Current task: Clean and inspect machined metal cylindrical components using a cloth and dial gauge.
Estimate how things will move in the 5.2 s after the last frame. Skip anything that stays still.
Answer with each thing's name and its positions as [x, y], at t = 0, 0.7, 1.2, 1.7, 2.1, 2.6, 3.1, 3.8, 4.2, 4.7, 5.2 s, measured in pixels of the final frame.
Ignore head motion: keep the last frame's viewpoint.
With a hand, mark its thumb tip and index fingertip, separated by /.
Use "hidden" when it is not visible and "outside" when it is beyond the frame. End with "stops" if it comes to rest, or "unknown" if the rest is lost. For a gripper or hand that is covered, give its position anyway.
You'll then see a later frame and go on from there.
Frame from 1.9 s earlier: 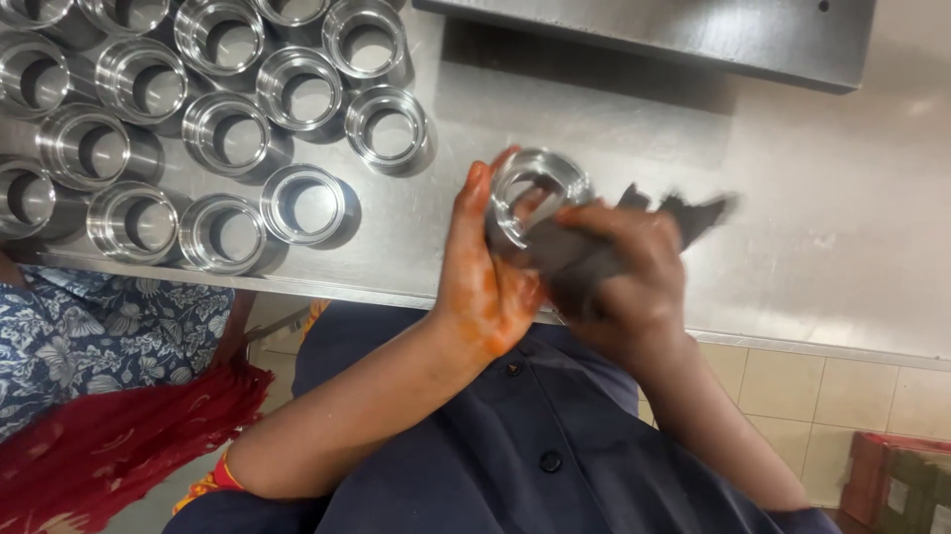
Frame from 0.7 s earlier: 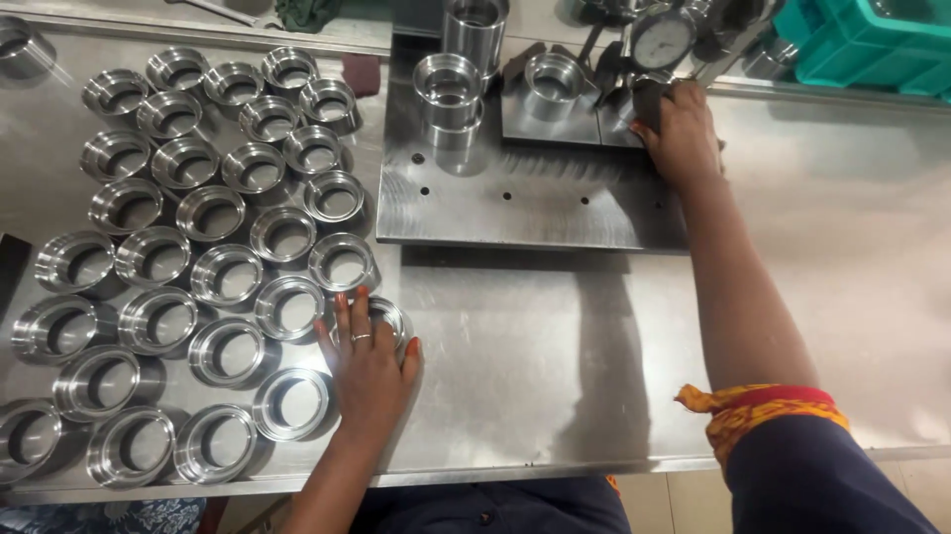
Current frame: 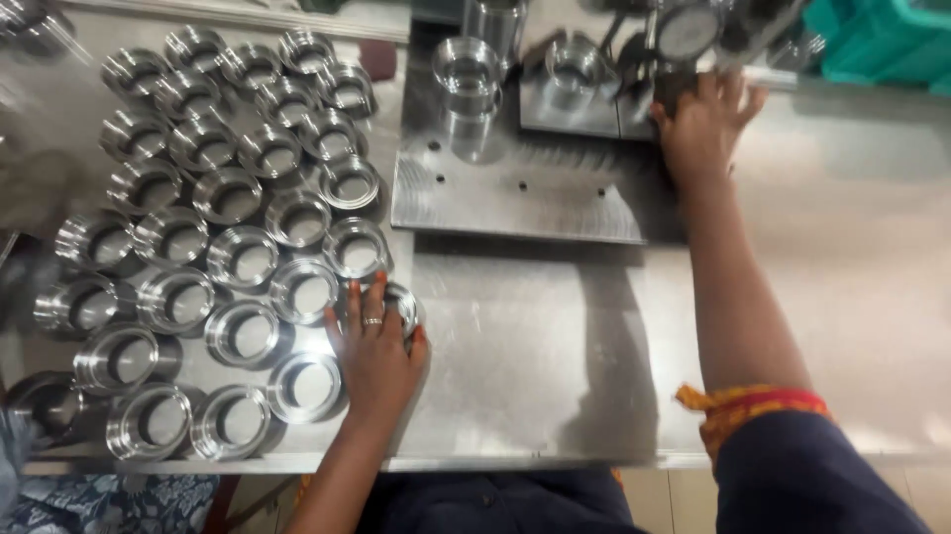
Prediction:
dark grey cloth: [672, 92] [602, 351] [599, 501] [570, 382] [537, 398] [559, 435] [507, 413] [676, 95] [633, 58] [630, 78] [653, 179]
machined steel ring: [618, 195] [577, 307] [597, 299] stops
machined steel ring: [389, 311] [472, 388] [553, 415] [549, 433] [503, 413] [494, 400] [494, 393] [650, 88] hidden hidden hidden
machined steel ring: [306, 387] [306, 387] [306, 387] [306, 387] [306, 387] [306, 387] [306, 387] [306, 387] [327, 350] [326, 351] [343, 368]
left hand: [414, 331]/[396, 321] [502, 430]/[475, 352] [554, 460]/[547, 437] [555, 473]/[548, 445] [485, 425]/[510, 361] [439, 386]/[484, 371] [456, 365]/[490, 349] [333, 380]/[289, 380] [358, 378]/[331, 366] [360, 380]/[337, 376] [365, 386]/[336, 382]
right hand: [647, 108]/[677, 102] [598, 364]/[607, 352] [514, 394]/[509, 368] [518, 396]/[524, 357] [533, 417]/[547, 400] [537, 404]/[528, 378] [510, 442]/[512, 409] [667, 127]/[678, 116] [626, 79]/[654, 71] [624, 94]/[649, 78] unknown

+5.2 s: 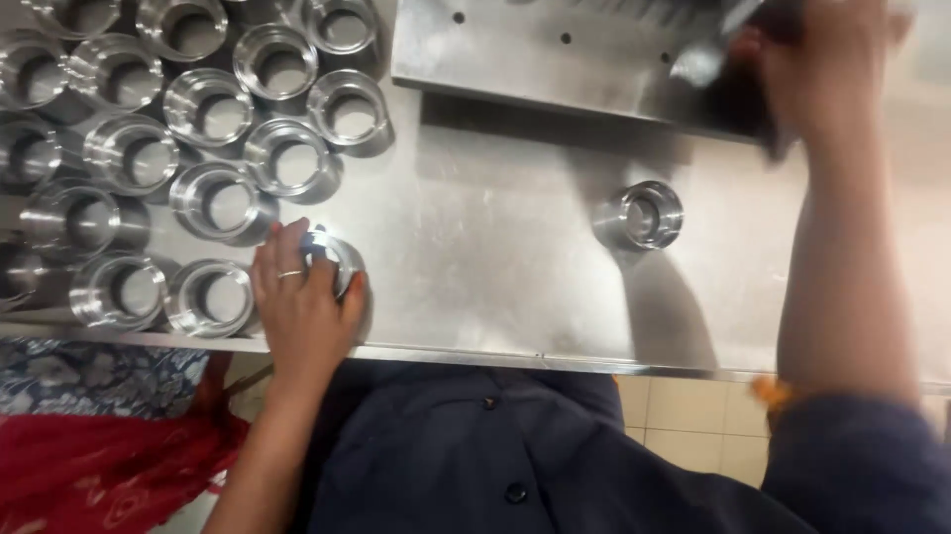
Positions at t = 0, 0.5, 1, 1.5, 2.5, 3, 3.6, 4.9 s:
dark grey cloth: [748, 61] [741, 295] [547, 287] [597, 449] [558, 367] [547, 289] [619, 256] outside
machined steel ring: [327, 264] [574, 331] [602, 372] [603, 364] [510, 319] [523, 340] [611, 203] outside
machined steel ring: [348, 108] [348, 108] [348, 108] [348, 108] [348, 108] [348, 108] [348, 108] [363, 123]
left hand: [359, 276]/[327, 267] [558, 359]/[545, 280] [559, 377]/[571, 354] [577, 398]/[572, 371] [471, 284]/[508, 238] [488, 249]/[518, 242] [499, 223]/[513, 192] [409, 192]/[375, 135]

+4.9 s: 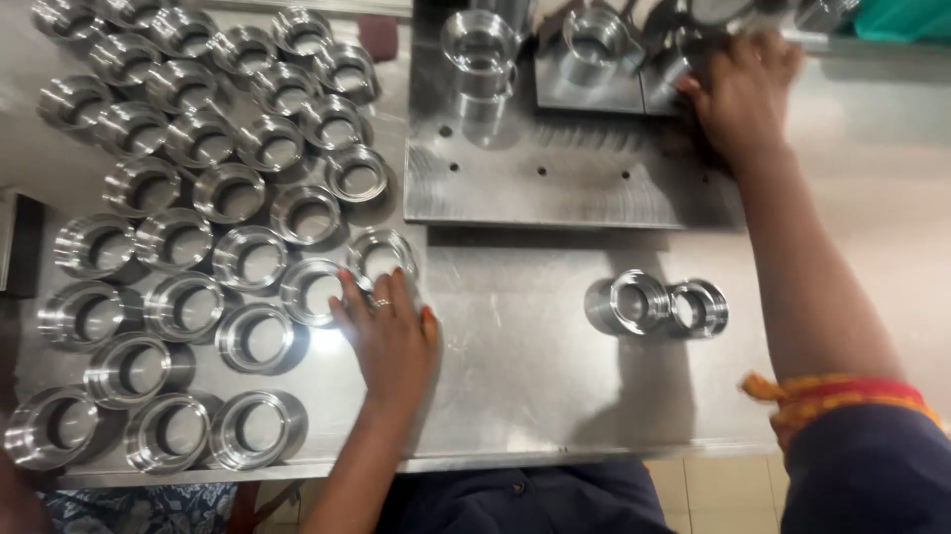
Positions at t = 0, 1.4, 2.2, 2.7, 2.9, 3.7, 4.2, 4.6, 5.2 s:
dark grey cloth: [704, 67] [577, 357] [563, 362] [603, 456] [584, 468] [589, 356] [704, 56] [696, 48] [707, 149]
machined steel ring: [676, 67] [632, 351] stops
machined steel ring: [382, 261] [615, 446] [565, 437] [525, 459] [528, 435] [554, 336] [681, 56] [660, 60] [696, 132]
machined steel ring: [316, 292] [316, 292] [316, 292] [316, 292] [316, 292] [316, 292] [353, 310] [347, 316] [362, 331]
left hand: [425, 309]/[391, 267] [593, 481]/[601, 450] [574, 483]/[571, 384] [493, 445]/[522, 369] [498, 427]/[524, 375] [476, 366]/[471, 314] [388, 327]/[366, 326] [379, 334]/[359, 326] [390, 346]/[365, 346]
right hand: [678, 84]/[710, 72] [554, 395]/[551, 363] [553, 404]/[554, 375] [581, 493]/[606, 464] [557, 433]/[551, 390] [582, 374]/[593, 344] [696, 88]/[707, 76] [682, 75]/[711, 63] [683, 166]/[711, 146]

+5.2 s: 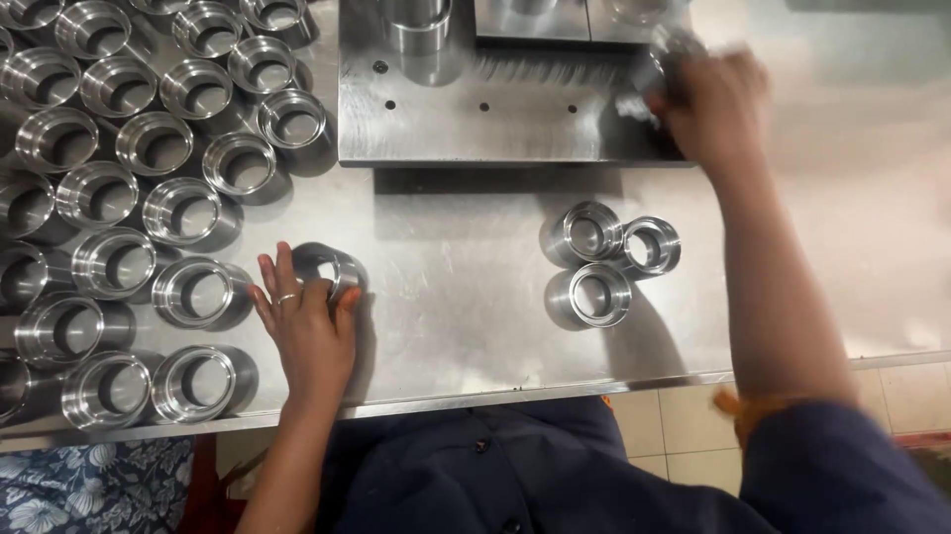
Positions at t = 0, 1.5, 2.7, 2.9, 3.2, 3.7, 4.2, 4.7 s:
dark grey cloth: [676, 82] [488, 335] [536, 329] [661, 125] outside outside outside [718, 86]
machined steel ring: [664, 62] [757, 230] stops
machined steel ring: [324, 273] [442, 354] [518, 311] [653, 87] outside outside outside [711, 26]
machined steel ring: [198, 384] [198, 384] [198, 384] [198, 384] [197, 334] [191, 330] [191, 338] [209, 343]
left hand: [356, 291]/[332, 292] [434, 358]/[467, 287] [459, 284]/[511, 269] [396, 272]/[336, 197] [197, 297]/[119, 282] [189, 296]/[155, 294] [186, 303]/[156, 312] [253, 326]/[214, 342]
right hand: [651, 101]/[680, 78] [486, 363]/[498, 338] [530, 351]/[539, 322] [638, 160]/[667, 128] [709, 40]/outside outside outside [698, 67]/[722, 40]

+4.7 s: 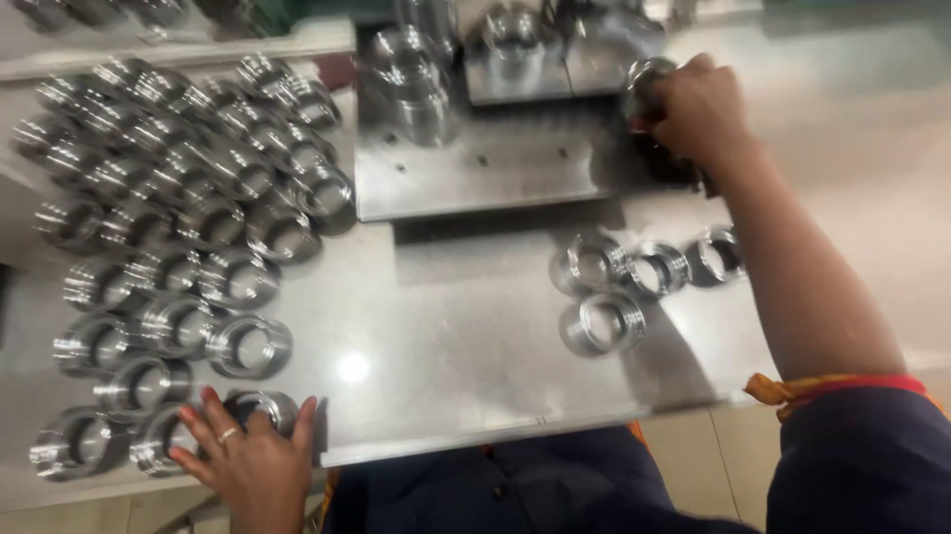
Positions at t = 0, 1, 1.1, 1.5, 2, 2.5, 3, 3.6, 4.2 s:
dark grey cloth: [669, 133] [615, 495] [567, 388] [589, 363] [571, 411] [494, 373] [633, 46] [717, 24] outside
machined steel ring: [648, 89] hidden hidden hidden [792, 187] stops
machined steel ring: [260, 420] [578, 411] [568, 423] [493, 428] [486, 409] [464, 374] [602, 21] [611, 4] outside
left hand: [297, 402]/[263, 422] [584, 461]/[581, 448] [582, 471]/[583, 428] [545, 462]/[508, 365] [468, 391]/[496, 338] [445, 328]/[493, 303] [482, 269]/[436, 222] [484, 270]/[477, 247] [299, 329]/[253, 315]
right hand: [647, 122]/[662, 98] [539, 407]/[529, 383] [544, 402]/[539, 362] [556, 405]/[550, 375] [540, 393]/[533, 369] [510, 427]/[512, 383] [615, 84]/[618, 50] outside [635, 5]/outside

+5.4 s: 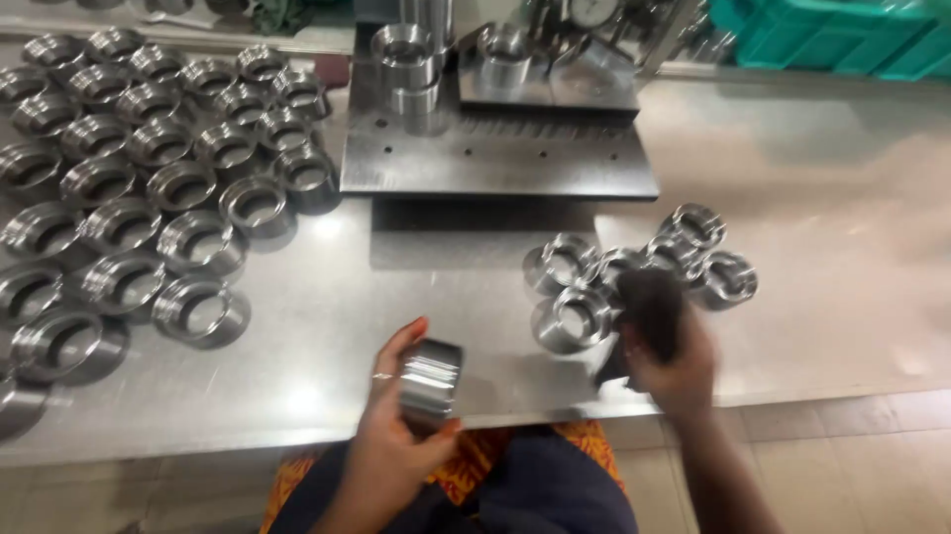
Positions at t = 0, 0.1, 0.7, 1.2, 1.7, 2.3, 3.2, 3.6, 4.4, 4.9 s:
dark grey cloth: [646, 314] [559, 357] [560, 362] [544, 335] [566, 409] [518, 423] [633, 79] [620, 27] [608, 12] hidden
machined steel ring: [429, 383] [492, 393] [567, 392] [520, 374] [488, 380] [458, 392] [606, 46] [598, 13] [579, 13] hidden
left hand: [464, 425]/[431, 332] [520, 430]/[500, 348] [579, 430]/[569, 409] [552, 420]/[539, 375] [428, 380]/[483, 343] [401, 384]/[439, 359] [346, 295]/[293, 253] [345, 318]/[296, 282] [329, 300]/[302, 284] [303, 312]/[254, 296]
right hand: [625, 341]/[636, 309] [547, 414]/[542, 392] [527, 362]/[536, 336] [523, 358]/[525, 330] [553, 448]/[575, 435] [510, 449]/[510, 406] [618, 97]/[619, 71] [612, 45]/[619, 24] [590, 28]/[606, 10] unknown

